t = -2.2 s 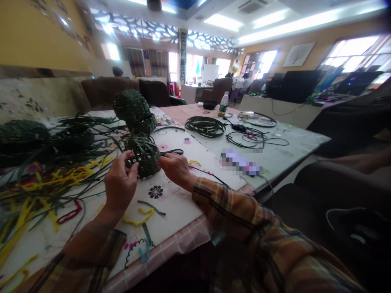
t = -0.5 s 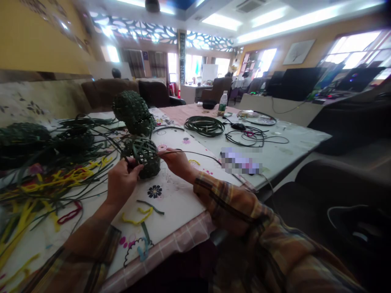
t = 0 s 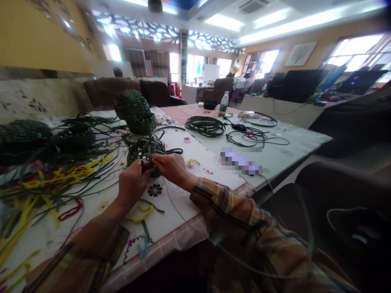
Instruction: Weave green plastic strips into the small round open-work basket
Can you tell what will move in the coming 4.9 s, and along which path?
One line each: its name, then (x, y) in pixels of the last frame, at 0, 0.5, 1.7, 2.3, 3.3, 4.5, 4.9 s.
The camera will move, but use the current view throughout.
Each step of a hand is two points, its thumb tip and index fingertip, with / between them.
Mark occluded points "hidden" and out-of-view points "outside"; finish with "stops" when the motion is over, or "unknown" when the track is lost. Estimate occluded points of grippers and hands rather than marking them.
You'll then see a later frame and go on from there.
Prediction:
long green plastic strip: (171, 199) (195, 196) (194, 186) (183, 139) (192, 147) (191, 173) (180, 136)
left hand: (152, 167)/(148, 168) (150, 167)/(146, 168) (152, 168)/(146, 168) (143, 157)/(138, 158) (150, 161)/(148, 160) (152, 162)/(150, 161) (146, 157)/(145, 156)
right hand: (153, 160)/(151, 162) (153, 160)/(157, 160) (156, 157)/(162, 159) (156, 158)/(158, 160) (152, 151)/(152, 154) (152, 155)/(157, 156) (152, 161)/(155, 161)

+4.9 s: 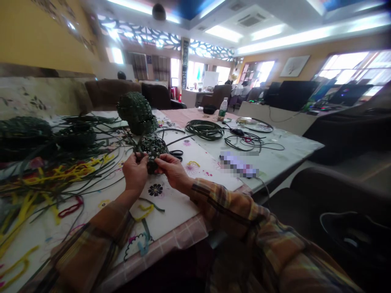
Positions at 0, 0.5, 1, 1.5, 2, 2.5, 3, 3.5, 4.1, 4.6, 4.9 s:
long green plastic strip: (182, 138) (199, 149) (199, 155) (200, 157) (195, 157) (189, 168) (189, 170) (188, 158) (190, 154) (193, 156) (191, 138)
left hand: (148, 157)/(147, 156) (152, 161)/(146, 161) (151, 158)/(143, 161) (145, 156)/(133, 143) (147, 158)/(147, 157) (152, 161)/(153, 159) (153, 163)/(154, 159) (150, 160)/(151, 158) (151, 161)/(151, 159) (155, 159)/(156, 158) (153, 156)/(152, 154)
right hand: (154, 160)/(157, 161) (162, 158)/(165, 164) (161, 160)/(165, 165) (162, 160)/(162, 164) (159, 162)/(153, 162) (156, 152)/(153, 151) (150, 154)/(149, 154) (150, 153)/(151, 156) (152, 154)/(152, 156) (155, 150)/(158, 153) (156, 151)/(159, 154)

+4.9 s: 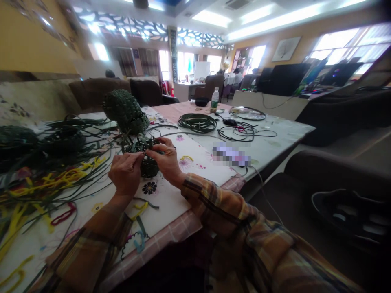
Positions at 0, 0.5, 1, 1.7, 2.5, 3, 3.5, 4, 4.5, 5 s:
long green plastic strip: (180, 133) (180, 174) (186, 137) (193, 148) (191, 155) (191, 148) (193, 152) (192, 152) (176, 132) (155, 120)
left hand: (142, 155)/(143, 153) (139, 153)/(140, 152) (141, 156)/(144, 157) (142, 159)/(142, 159) (134, 159)/(133, 158) (135, 159)/(129, 163) unknown
right hand: (146, 150)/(149, 152) (139, 156)/(143, 160) (149, 149)/(149, 151) (158, 157)/(163, 163) (156, 157)/(154, 157) (156, 159)/(152, 148) (157, 160)/(157, 157) (159, 158)/(158, 154) (153, 155)/(154, 157) (152, 152)/(143, 149)

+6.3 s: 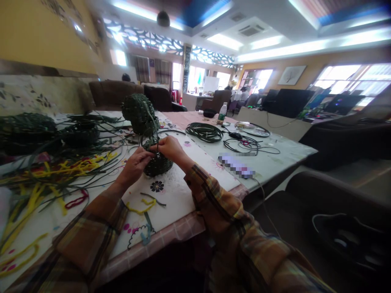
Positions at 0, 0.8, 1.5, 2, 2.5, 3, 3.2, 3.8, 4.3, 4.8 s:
long green plastic strip: (156, 126) (193, 148) (197, 152) (187, 185) (191, 148) (192, 149) (191, 147) (177, 122) (185, 142) (190, 151)
right hand: (152, 147)/(158, 153) (162, 155)/(160, 154) (161, 156)/(163, 156) (160, 154)/(160, 151) (154, 157)/(155, 147) (161, 159)/(163, 154) (160, 157)/(163, 153) (157, 154)/(163, 159) (166, 155)/(163, 155) (167, 159)/(166, 158)

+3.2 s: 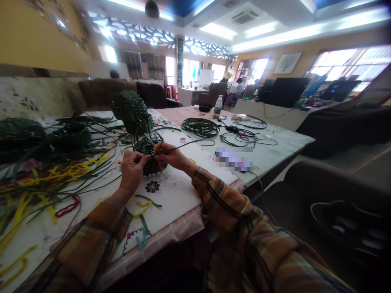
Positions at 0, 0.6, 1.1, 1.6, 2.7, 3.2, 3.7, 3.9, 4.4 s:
long green plastic strip: (185, 144) (169, 119) (179, 139) (185, 148) (182, 144) (182, 126) (198, 143) (197, 189) (200, 183)
left hand: (147, 155)/(145, 160) (148, 154)/(143, 160) (148, 156)/(145, 159) (147, 158)/(143, 158) (147, 156)/(145, 150) (153, 158)/(148, 160) (152, 157)/(149, 159) (152, 157)/(149, 160) (160, 162)/(156, 165)
right hand: (152, 157)/(156, 152) (149, 154)/(156, 158) (160, 154)/(157, 154) (161, 158)/(160, 157) (160, 157)/(159, 158) (161, 153)/(160, 153) (163, 147)/(165, 150) (154, 156)/(153, 160) (159, 152)/(160, 156)

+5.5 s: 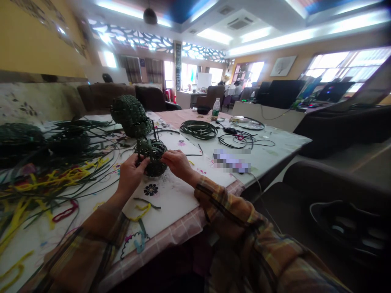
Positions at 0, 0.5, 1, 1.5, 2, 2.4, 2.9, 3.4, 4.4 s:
long green plastic strip: (194, 155) (197, 159) (199, 159) (198, 160) (197, 158) (193, 134) (185, 141) (171, 125) (199, 155)
left hand: (149, 159)/(146, 162) (149, 160)/(143, 154) (150, 160)/(144, 156) (149, 160)/(141, 152) (154, 161)/(151, 156) (153, 159)/(150, 161) (151, 158)/(148, 161) (155, 161)/(153, 164) (154, 158)/(150, 162)
right hand: (160, 159)/(164, 162) (163, 159)/(162, 157) (164, 160)/(163, 159) (162, 162)/(164, 164) (161, 161)/(162, 164) (163, 151)/(165, 151) (160, 159)/(158, 160) (157, 157)/(156, 154) (162, 153)/(164, 155)

